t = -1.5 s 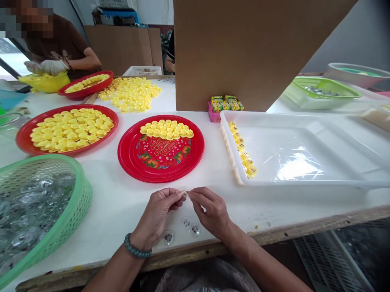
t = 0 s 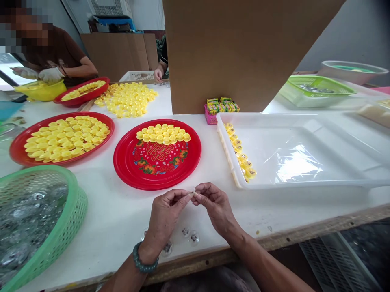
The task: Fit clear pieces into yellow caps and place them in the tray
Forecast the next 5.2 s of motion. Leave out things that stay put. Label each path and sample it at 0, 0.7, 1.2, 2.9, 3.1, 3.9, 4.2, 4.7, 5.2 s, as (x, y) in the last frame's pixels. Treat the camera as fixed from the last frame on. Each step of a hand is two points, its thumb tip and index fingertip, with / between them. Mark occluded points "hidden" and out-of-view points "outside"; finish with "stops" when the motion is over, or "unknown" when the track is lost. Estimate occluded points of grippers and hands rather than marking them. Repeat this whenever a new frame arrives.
clear plastic piece with dark print: (193, 195) (192, 199) (188, 207) (196, 193) (197, 194) (197, 196) (196, 193) (203, 201) (200, 203)
yellow plastic cap: (140, 135) (140, 135) (140, 135) hidden hidden (138, 142) (135, 142) (189, 201) (190, 203)
small thin white stick: (191, 194) (189, 199) (181, 198) hidden hidden hidden hidden hidden hidden
left hand: (192, 196)/(192, 195) (188, 199)/(189, 198) (188, 203)/(188, 194) unknown
right hand: (197, 195)/(197, 189) (194, 203)/(189, 188) (186, 217)/(181, 198) (191, 201)/(191, 188) unknown

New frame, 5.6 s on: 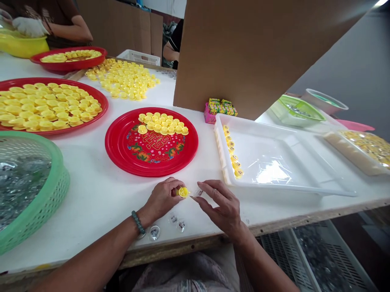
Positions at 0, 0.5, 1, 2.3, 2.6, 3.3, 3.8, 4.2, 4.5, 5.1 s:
clear plastic piece with dark print: (200, 192) (189, 192) (206, 195) (188, 196) (187, 195) (188, 195) (259, 172) (247, 177) (243, 177) hidden
yellow plastic cap: (183, 192) (185, 193) (188, 196) (187, 196) (186, 197) (188, 197) (257, 173) (246, 179) (243, 178) hidden
left hand: (181, 195)/(186, 190) (187, 196)/(187, 189) (191, 201)/(192, 194) (186, 198)/(188, 188) (188, 198)/(187, 190) (194, 195)/(184, 192) (192, 190)/(183, 190) (190, 190)/(181, 189) (192, 191)/(183, 191) (189, 189)/(184, 191)
right hand: (200, 196)/(197, 183) (191, 196)/(184, 189) (205, 202)/(202, 190) (193, 197)/(188, 196) (189, 199)/(188, 199) (189, 203)/(191, 201) (257, 176)/(261, 174) (251, 182)/(248, 179) (251, 181)/(248, 178) (225, 185)/(221, 185)

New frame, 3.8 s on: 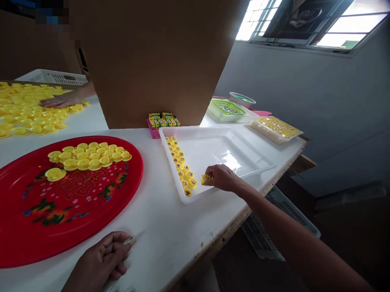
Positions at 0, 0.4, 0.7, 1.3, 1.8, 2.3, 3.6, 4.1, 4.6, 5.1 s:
clear plastic piece with dark print: (206, 178) (199, 187) (195, 188) hidden hidden hidden hidden hidden hidden hidden
clear plastic piece with dark print: outside outside outside outside (130, 289) (141, 264) (112, 237) (117, 228) (119, 230) (114, 233)
yellow plastic cap: (205, 179) (199, 188) (195, 190) hidden hidden hidden hidden hidden hidden hidden
small thin white stick: (132, 240) (131, 240) (130, 243) (127, 241) (118, 257) (115, 256) (101, 245) (108, 230) (108, 238) (101, 238)
left hand: (134, 239)/(128, 238) (132, 240)/(127, 238) (131, 243)/(128, 240) (127, 240)/(126, 243) (122, 254)/(122, 256) (122, 263)/(126, 255) (106, 241)/(102, 245) (107, 236)/(107, 229) (113, 243)/(111, 230) (104, 237)/(109, 229)
right hand: (205, 183)/(208, 179) (203, 191)/(201, 188) (202, 190)/(200, 187) (167, 216)/(164, 217) outside (137, 281)/(135, 274) (112, 242)/(101, 237) (119, 237)/(116, 225) (120, 234)/(114, 231) (112, 248)/(109, 229)

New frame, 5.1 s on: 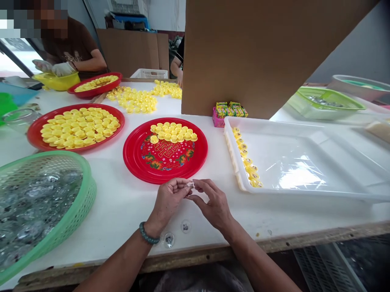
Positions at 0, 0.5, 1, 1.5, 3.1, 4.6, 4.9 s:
clear plastic piece with dark print: (192, 187) (196, 186) (200, 186) (208, 191) (197, 199) hidden hidden
yellow plastic cap: (154, 140) (154, 140) (155, 140) (193, 199) (196, 203) hidden hidden
small thin white stick: (190, 186) (167, 147) hidden hidden hidden (202, 194) (198, 195)
left hand: (193, 185)/(192, 182) (168, 146)/(164, 144) (158, 141)/(156, 139) (195, 202)/(200, 198) (200, 197)/(199, 190) (202, 197)/(201, 196) (197, 194)/(198, 194)
right hand: (193, 195)/(192, 183) (196, 192)/(195, 183) (199, 191)/(199, 185) (206, 198)/(205, 190) (201, 201)/(197, 204) (224, 124)/(221, 122) (194, 139)/(193, 133)

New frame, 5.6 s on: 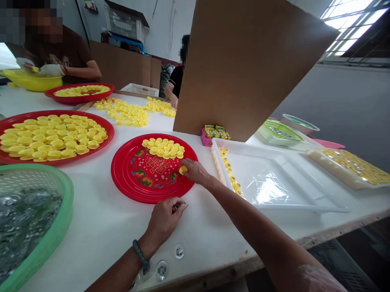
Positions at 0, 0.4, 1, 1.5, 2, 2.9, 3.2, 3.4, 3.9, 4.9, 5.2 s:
clear plastic piece with dark print: (179, 251) (179, 251) (179, 251) (187, 251) (178, 245) (196, 219) (196, 217) (195, 219) (193, 235) (189, 212) (193, 213)
yellow plastic cap: (183, 170) (186, 177) (190, 216) (190, 216) (190, 216) (190, 216) (190, 216) (190, 216) (190, 216) (188, 214) (193, 214)
small thin white stick: (184, 205) (181, 204) (181, 207) (181, 206) (180, 205) (194, 217) (193, 216) (193, 216) (191, 230) (187, 213) (186, 209)
left hand: (186, 204)/(187, 208) (182, 204)/(183, 206) (177, 212)/(186, 198) (184, 219)/(192, 212) (181, 208)/(184, 203) (196, 218)/(196, 217) (196, 217)/(194, 217) (195, 215)/(192, 218) (193, 233)/(191, 236) (193, 211)/(189, 212) (194, 210)/(190, 208)
right hand: (185, 172)/(180, 165) (189, 181)/(185, 173) (185, 252)/(178, 244) (189, 256)/(189, 258) (183, 254)/(180, 254) (201, 218)/(200, 218) (200, 215)/(199, 217) (199, 218)/(198, 222) (195, 244)/(192, 233) (191, 216)/(191, 217) (192, 219)/(192, 215)

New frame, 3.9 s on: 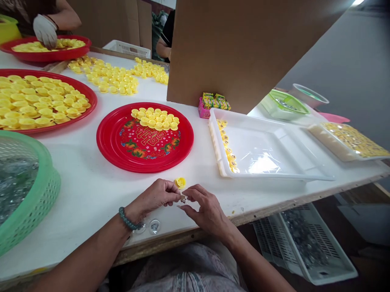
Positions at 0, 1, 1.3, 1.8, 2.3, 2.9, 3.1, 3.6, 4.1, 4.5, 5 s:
clear plastic piece with dark print: (183, 199) (181, 180) (184, 181) (237, 126) hidden hidden hidden hidden hidden hidden hidden
clear plastic piece with dark print: (155, 225) (155, 225) (155, 225) (155, 225) (155, 225) (155, 225) (155, 225) (155, 225) (155, 225) (168, 212) (183, 194)
yellow plastic cap: (180, 182) (179, 181) (183, 181) (239, 126) hidden hidden hidden hidden hidden hidden hidden
yellow plastic cap: (174, 126) (174, 126) (174, 126) (174, 126) (174, 126) (173, 126) (175, 128) (183, 156) (176, 178) stops
small thin white stick: (180, 195) (178, 181) (177, 178) (180, 178) (182, 179) (176, 173) (173, 172) (166, 169) (162, 166) (163, 171) (177, 188)
left hand: (183, 197)/(181, 200) (184, 179)/(180, 180) (185, 178)/(182, 177) unknown
right hand: (184, 206)/(181, 197) (183, 184)/(183, 185) (183, 186)/(183, 183) (236, 128)/(238, 126) unknown

